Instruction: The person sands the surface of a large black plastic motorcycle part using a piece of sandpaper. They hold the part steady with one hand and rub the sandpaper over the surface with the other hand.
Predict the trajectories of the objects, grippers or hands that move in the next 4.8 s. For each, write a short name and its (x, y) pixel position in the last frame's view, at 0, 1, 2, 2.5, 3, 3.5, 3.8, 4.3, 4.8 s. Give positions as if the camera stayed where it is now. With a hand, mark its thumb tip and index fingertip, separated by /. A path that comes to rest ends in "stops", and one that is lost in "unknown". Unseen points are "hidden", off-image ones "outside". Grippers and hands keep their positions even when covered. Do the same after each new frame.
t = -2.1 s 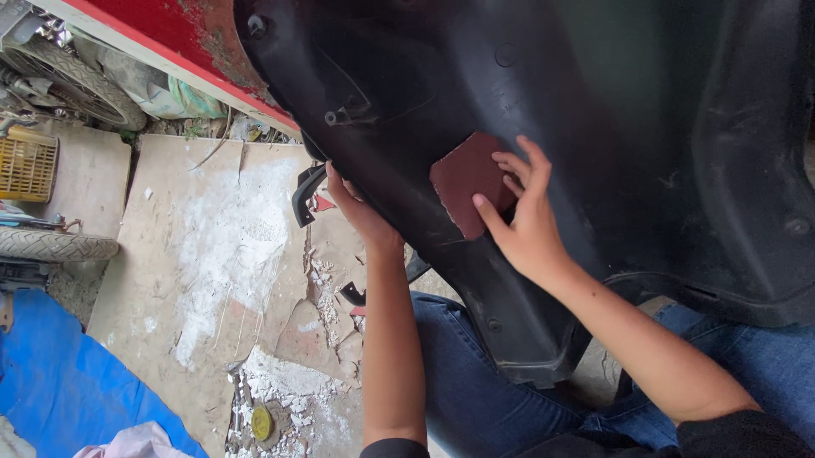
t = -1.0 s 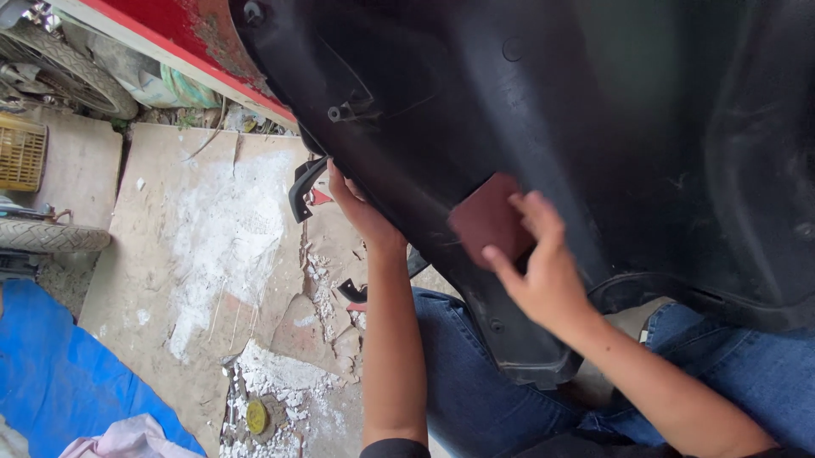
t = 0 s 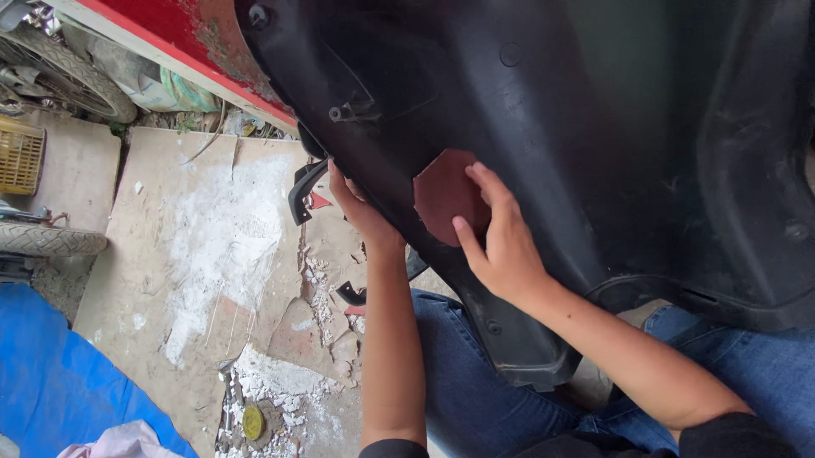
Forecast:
reddish-brown sandpaper piece: (450, 195) (446, 122) (480, 180) (490, 218) (508, 243) (517, 270) (511, 277) (514, 292) (535, 284)
right hand: (461, 218)/(488, 160) (453, 145)/(457, 107) (484, 213)/(486, 179) (501, 243)/(505, 212) (514, 274)/(517, 242) (534, 293)/(539, 261) (529, 303)/(534, 268) (517, 333)/(533, 284) (540, 322)/(555, 279)

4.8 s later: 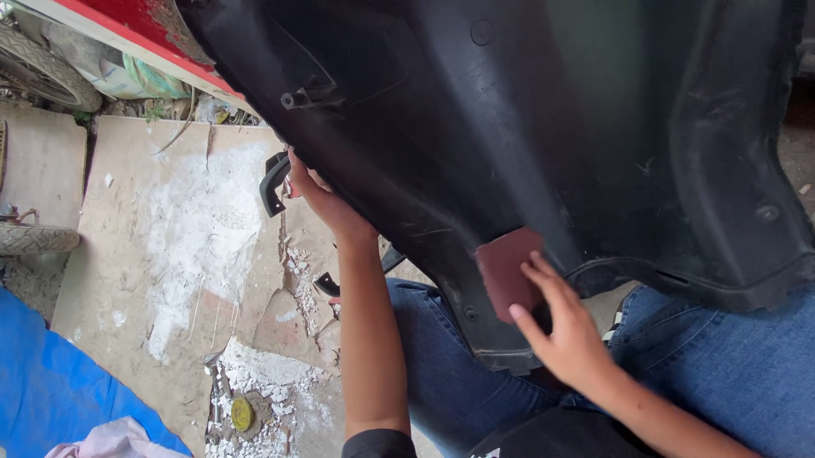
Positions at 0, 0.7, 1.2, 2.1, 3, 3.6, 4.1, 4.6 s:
reddish-brown sandpaper piece: (511, 270) (489, 274) (476, 221) (414, 163) (390, 99) (350, 43) (369, 45) (405, 113)
left hand: (292, 155)/(321, 123) (291, 154)/(323, 120) (294, 156)/(327, 125) (301, 156)/(335, 129) stops
right hand: (516, 308)/(531, 263) (495, 312)/(509, 265) (482, 253)/(499, 214) (416, 213)/(430, 159) (389, 154)/(408, 98) (349, 94)/(368, 38) (368, 97)/(393, 39) (418, 152)/(424, 111)

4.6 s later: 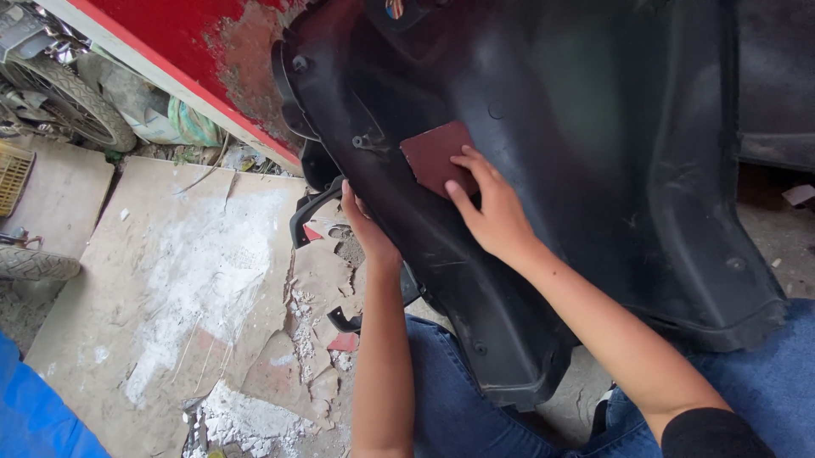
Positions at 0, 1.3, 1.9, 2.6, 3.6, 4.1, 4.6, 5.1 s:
reddish-brown sandpaper piece: (439, 158) (478, 175) (421, 196) (416, 151) (448, 231) (457, 216) (404, 216) (405, 225)
right hand: (448, 189)/(455, 157) (471, 194)/(473, 176) (431, 205)/(424, 181) (417, 159)/(412, 138) (452, 252)/(459, 213) (450, 236)/(456, 200) (404, 246)/(395, 211) (403, 248)/(395, 216)

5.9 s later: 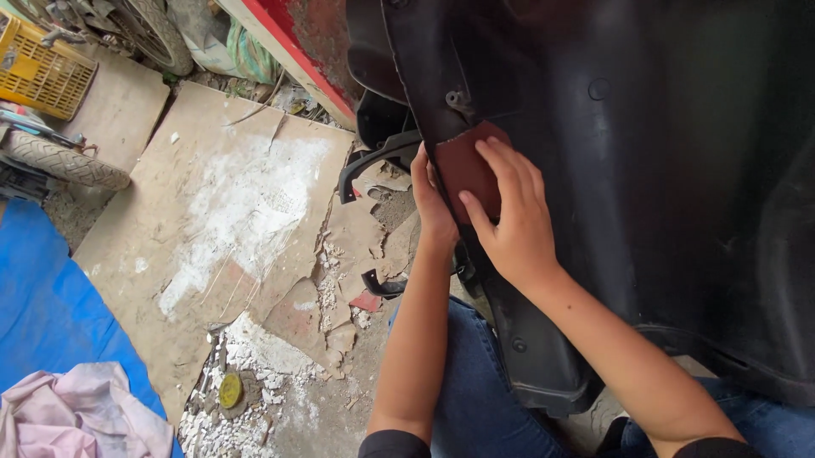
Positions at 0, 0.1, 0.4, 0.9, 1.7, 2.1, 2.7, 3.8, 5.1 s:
reddish-brown sandpaper piece: (472, 170) (482, 193) (474, 175) (475, 167) (501, 227) (475, 173) (480, 191) (480, 185) (506, 236)
right hand: (466, 203)/(484, 153) (469, 220)/(498, 167) (468, 200)/(499, 148) (464, 194)/(503, 138) (489, 254)/(526, 200) (467, 205)/(504, 147) (468, 217)/(500, 160) (473, 209)/(512, 144) (492, 259)/(530, 205)

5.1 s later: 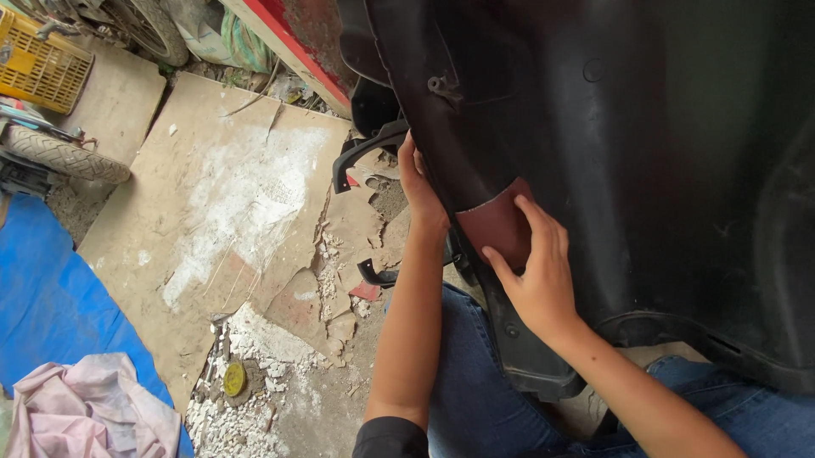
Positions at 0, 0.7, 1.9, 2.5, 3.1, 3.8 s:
reddish-brown sandpaper piece: (498, 225) (491, 215) (510, 252) (533, 291) (536, 289) (518, 259)
right hand: (484, 249)/(521, 193) (480, 240)/(522, 178) (496, 273)/(540, 217) (513, 317)/(563, 253) (532, 309)/(556, 272) (513, 278)/(550, 234)

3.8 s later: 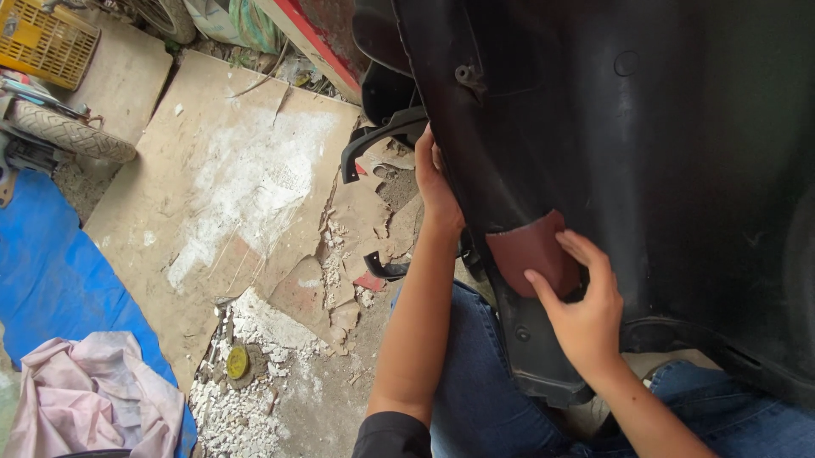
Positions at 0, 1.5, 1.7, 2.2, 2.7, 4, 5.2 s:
reddish-brown sandpaper piece: (532, 254) (539, 282) (542, 291) (547, 277) (534, 237) (504, 199) (508, 146)
right hand: (527, 273)/(568, 229) (525, 297)/(572, 252) (530, 306)/(570, 264) (536, 297)/(573, 257) (529, 256)/(560, 221) (501, 225)/(521, 185) (507, 171)/(525, 123)

